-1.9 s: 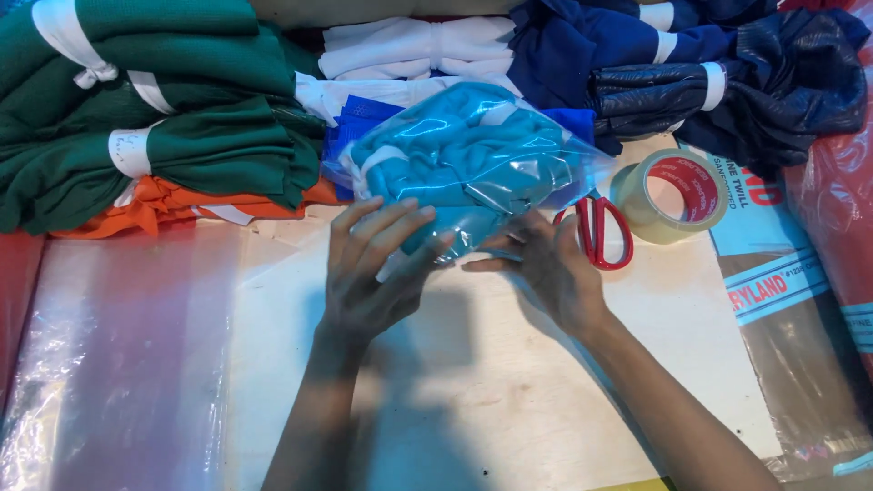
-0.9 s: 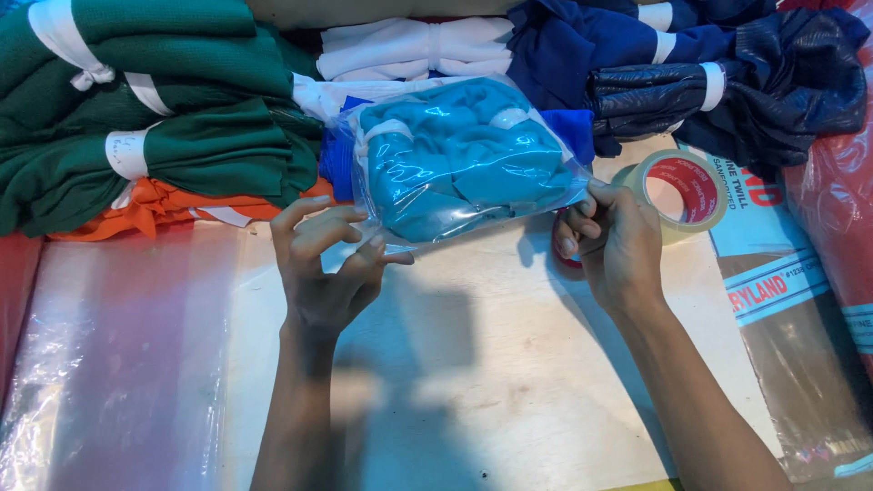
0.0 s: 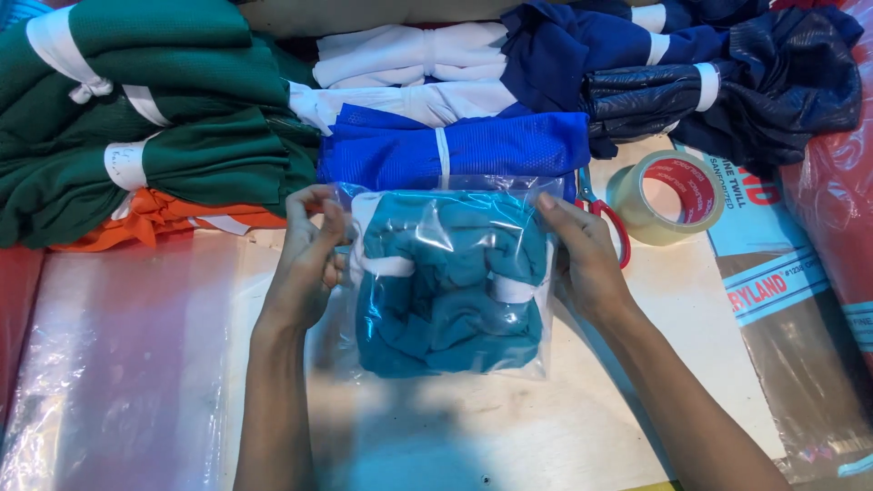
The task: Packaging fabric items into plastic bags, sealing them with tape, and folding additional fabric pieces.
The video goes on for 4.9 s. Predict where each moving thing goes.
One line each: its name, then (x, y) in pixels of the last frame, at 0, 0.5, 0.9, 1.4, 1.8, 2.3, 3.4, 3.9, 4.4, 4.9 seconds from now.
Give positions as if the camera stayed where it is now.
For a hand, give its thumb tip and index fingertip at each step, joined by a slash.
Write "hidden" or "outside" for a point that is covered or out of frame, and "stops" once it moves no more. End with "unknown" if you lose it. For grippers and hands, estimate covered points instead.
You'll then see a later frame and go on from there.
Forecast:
teal fabric in clear plastic bag: (447, 280) (464, 307) (462, 294) (454, 277) (466, 285) (477, 307) (483, 249) (486, 236) (488, 237) (469, 250)
left hand: (347, 201)/(339, 189) (354, 208)/(367, 263) (351, 205)/(368, 250) (343, 202)/(358, 225) (385, 216)/(406, 205) (410, 215)/(419, 254) (371, 203)/(382, 236) (380, 209)/(392, 249) (379, 208)/(384, 242) (420, 227)/(414, 196)
right hand: (544, 184)/(524, 205) (555, 179)/(528, 207) (571, 176)/(528, 197) (520, 201)/(533, 172) (540, 197)/(529, 188) (539, 201)/(533, 208) (543, 197)/(540, 171) (556, 186)/(555, 160) (560, 188)/(557, 159) (572, 175)/(530, 172)

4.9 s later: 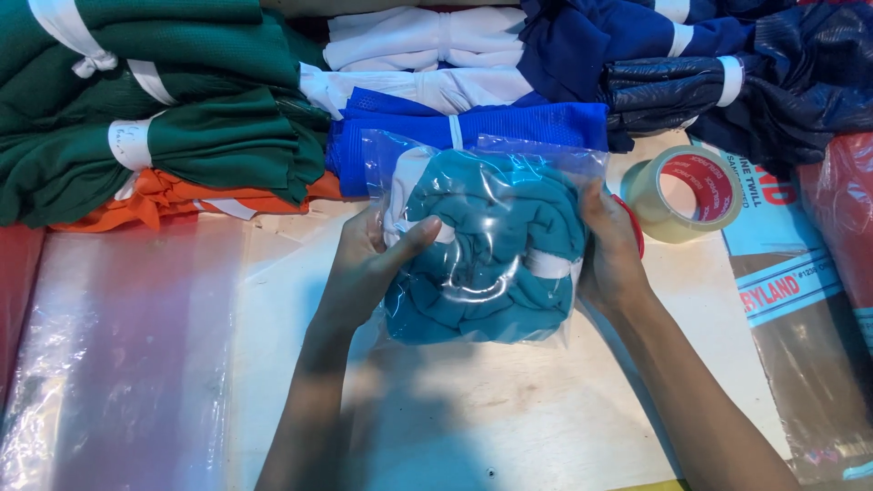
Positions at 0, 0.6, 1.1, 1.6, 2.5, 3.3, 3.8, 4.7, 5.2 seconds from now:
teal fabric in clear plastic bag: (483, 243) (483, 249) (473, 237) (462, 144) hidden hidden hidden hidden hidden
royal blue fabric bundle: (462, 128) (462, 128) (462, 128) (462, 128) (462, 128) (429, 91) (444, 123) (434, 175) (457, 142)
left hand: (435, 218)/(426, 186) (431, 218)/(425, 195) (393, 203)/(404, 179) (402, 208)/(387, 173) (438, 227)/(439, 231) (399, 197)/(406, 208) (368, 191)/(375, 194) (388, 180)/(383, 180) (370, 181)/(311, 176)
right hand: (594, 168)/(546, 164) (611, 164)/(554, 187) (604, 188)/(551, 169) (497, 222)/(563, 135) unknown

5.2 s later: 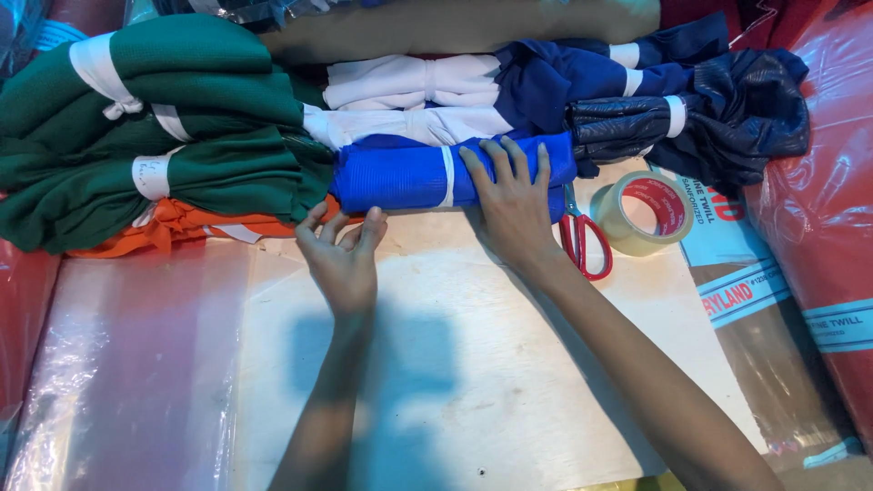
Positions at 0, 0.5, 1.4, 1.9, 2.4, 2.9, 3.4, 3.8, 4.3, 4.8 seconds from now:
white fabric bundle with knotted tie: (409, 125) (402, 128) (380, 124) (406, 231) (401, 265) (400, 272) (398, 275) (395, 272) (399, 268) (414, 256)
left hand: (373, 210)/(320, 206) (414, 227)/(412, 191) (377, 249)/(386, 185) (321, 204)/(326, 197) (224, 218)/(229, 205) (451, 290)/(426, 250) (484, 313)/(482, 256) (486, 301)/(480, 257) (452, 308)/(448, 239) (400, 272)/(402, 237)
right hand: (471, 197)/(461, 156) (460, 117)/(443, 97) (402, 144)/(426, 111) (453, 277)/(454, 214) (456, 313)/(454, 245) (471, 305)/(474, 228) (504, 255)/(499, 212) (493, 283)/(490, 240) (491, 284)/(485, 251) (518, 267)/(502, 238)

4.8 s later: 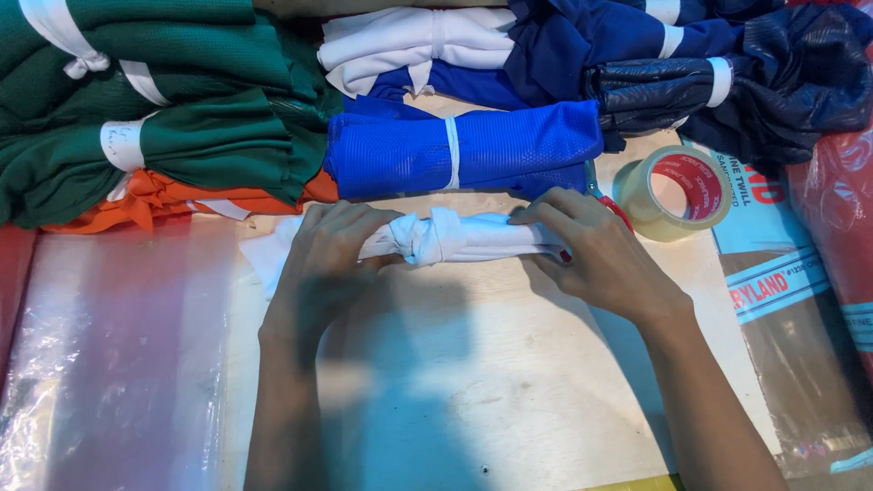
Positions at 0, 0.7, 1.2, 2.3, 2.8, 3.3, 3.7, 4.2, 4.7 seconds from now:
left hand: (400, 258)/(402, 219) (364, 278)/(344, 202) (358, 272)/(372, 225) (417, 269)/(425, 228) (408, 268)/(401, 232) (404, 268)/(401, 235) (409, 264)/(415, 230) (408, 262)/(420, 220) (408, 264)/(426, 224)
right hand: (532, 254)/(515, 222) (506, 268)/(505, 233) (520, 269)/(511, 225) (454, 266)/(442, 234) (420, 277)/(431, 252) (429, 266)/(437, 255) (423, 270)/(437, 253) (429, 259)/(453, 243) (435, 267)/(449, 246)

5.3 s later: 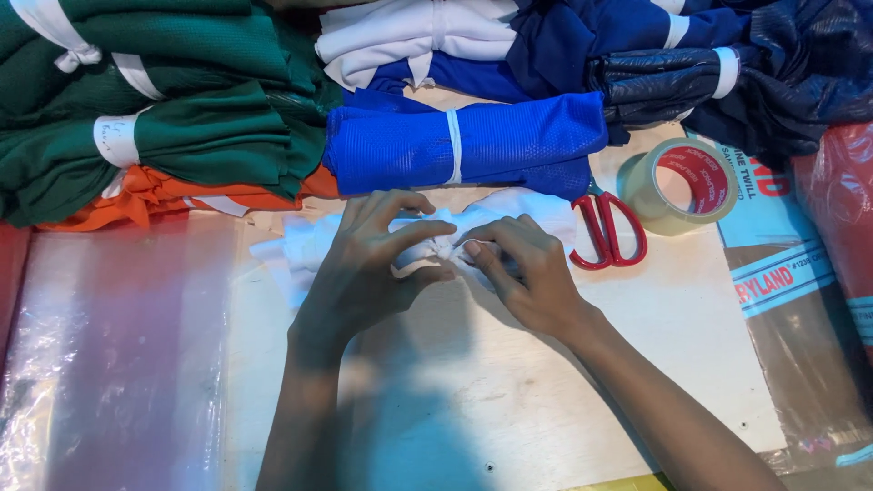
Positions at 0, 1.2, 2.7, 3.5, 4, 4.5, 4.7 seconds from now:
white fabric bundle with knotted tie: (423, 240) (427, 240) (427, 234) (426, 233) (431, 229) (440, 263) (444, 256)
left hand: (447, 264)/(455, 231) (438, 255)/(448, 239) (428, 233)/(421, 232) (430, 242)/(419, 204) (409, 240)/(397, 214) (422, 280)/(403, 238) (412, 266)/(402, 249)
right hand: (469, 243)/(463, 241) (461, 263)/(454, 257) (452, 274)/(450, 255) (450, 271)/(455, 244) (487, 241)/(484, 207) (495, 234)/(493, 212) (488, 303)/(496, 219)

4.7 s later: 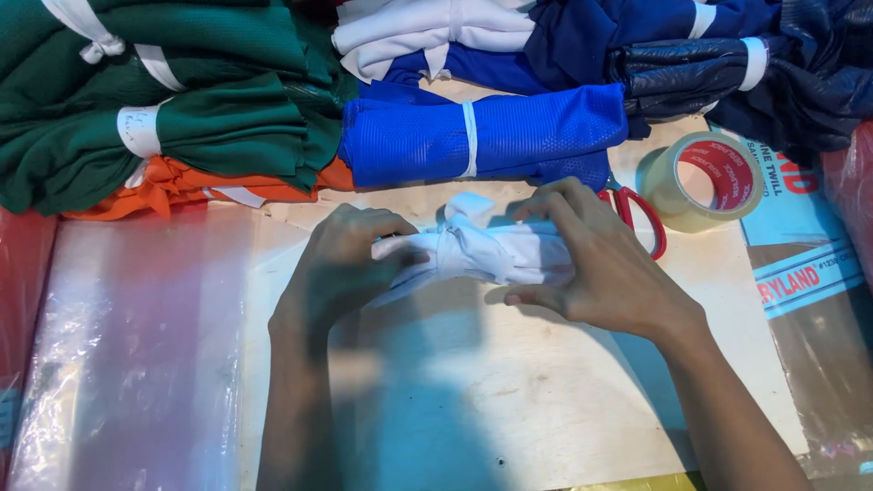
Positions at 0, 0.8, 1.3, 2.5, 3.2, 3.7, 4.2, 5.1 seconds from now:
white fabric bundle with knotted tie: (457, 251) (440, 224) (440, 221) (433, 242) (439, 249) stops
left hand: (425, 261)/(414, 243) (396, 232)/(393, 212) (363, 218)/(367, 203) (453, 266)/(445, 233) (429, 232)/(427, 233) (442, 231)/(432, 242) (454, 220)/(432, 239) (438, 222)/(431, 233)
right hand: (501, 299)/(510, 214) (533, 242)/(524, 207) (537, 195)/(539, 184) (470, 254)/(475, 250) (467, 255)/(467, 253) (459, 242)/(463, 250) (467, 240)/(469, 252) (467, 247)/(470, 254)

